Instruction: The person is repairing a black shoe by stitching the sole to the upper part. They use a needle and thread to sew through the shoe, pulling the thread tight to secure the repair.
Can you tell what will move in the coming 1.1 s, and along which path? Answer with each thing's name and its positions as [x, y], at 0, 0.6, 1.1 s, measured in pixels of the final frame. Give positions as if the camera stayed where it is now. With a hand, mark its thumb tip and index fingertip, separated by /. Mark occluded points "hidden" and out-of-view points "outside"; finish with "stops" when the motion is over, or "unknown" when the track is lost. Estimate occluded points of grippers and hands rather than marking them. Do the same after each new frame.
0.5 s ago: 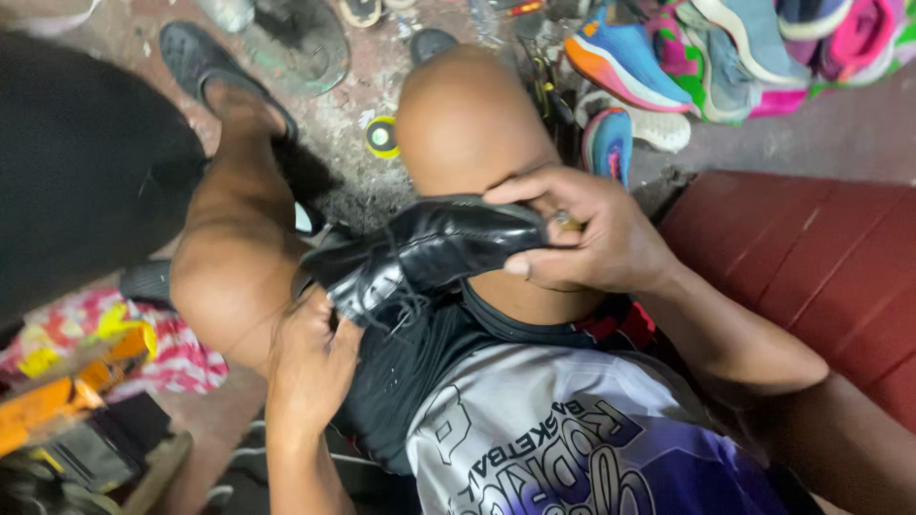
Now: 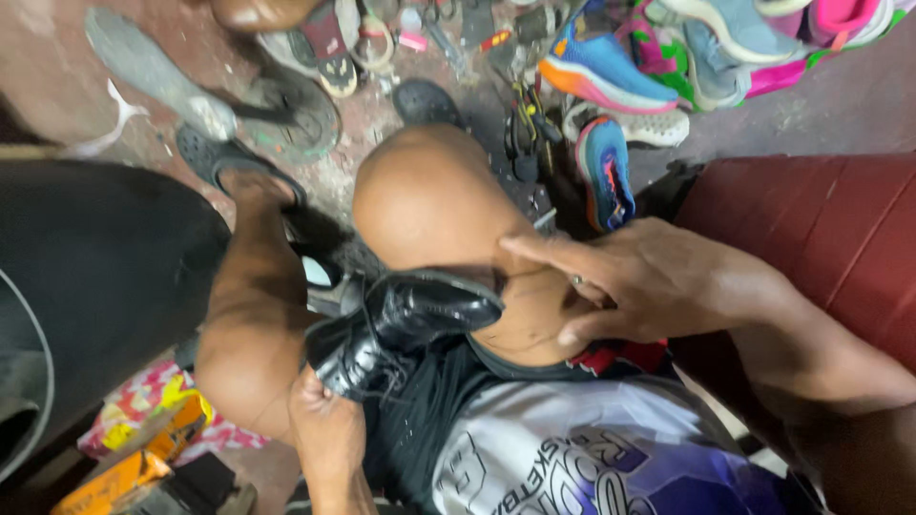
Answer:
stitching awl with thread: [587, 288] [550, 283] [581, 260]
left hand: [362, 357]/[359, 345] [359, 356]/[352, 337] [356, 370]/[336, 335]
right hand: [551, 342]/[502, 227] [526, 315]/[540, 304] [560, 298]/[556, 271]

